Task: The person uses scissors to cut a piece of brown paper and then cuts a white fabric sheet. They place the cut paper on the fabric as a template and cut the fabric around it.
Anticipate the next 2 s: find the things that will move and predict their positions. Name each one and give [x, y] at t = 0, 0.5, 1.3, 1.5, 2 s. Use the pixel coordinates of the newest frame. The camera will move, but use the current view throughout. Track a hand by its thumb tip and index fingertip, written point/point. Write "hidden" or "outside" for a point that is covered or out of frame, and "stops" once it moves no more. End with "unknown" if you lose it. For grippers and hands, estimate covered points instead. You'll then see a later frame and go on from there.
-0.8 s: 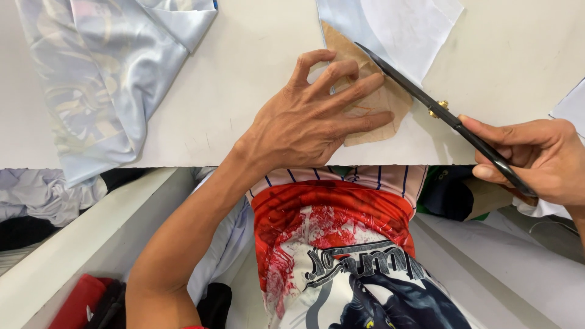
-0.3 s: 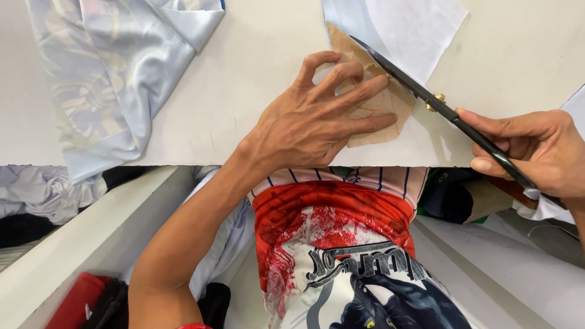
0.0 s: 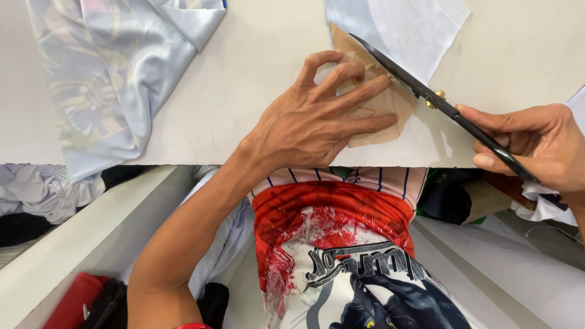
black tailor scissors: [437, 101] [432, 94] [423, 80] [428, 68] outside
brown paper template: [377, 94] [377, 94] [377, 94] [377, 94] [389, 84]
white and pale blue fabric piece: [406, 31] [406, 31] [406, 31] [424, 24] hidden
left hand: [359, 122]/[394, 116] [357, 124]/[393, 118] [357, 123]/[392, 118] [356, 124]/[394, 121] [368, 95]/[379, 67]
right hand: [473, 164]/[462, 109] [470, 156]/[457, 102] [460, 144]/[450, 88] [461, 128]/[458, 72] [541, 71]/[561, 30]

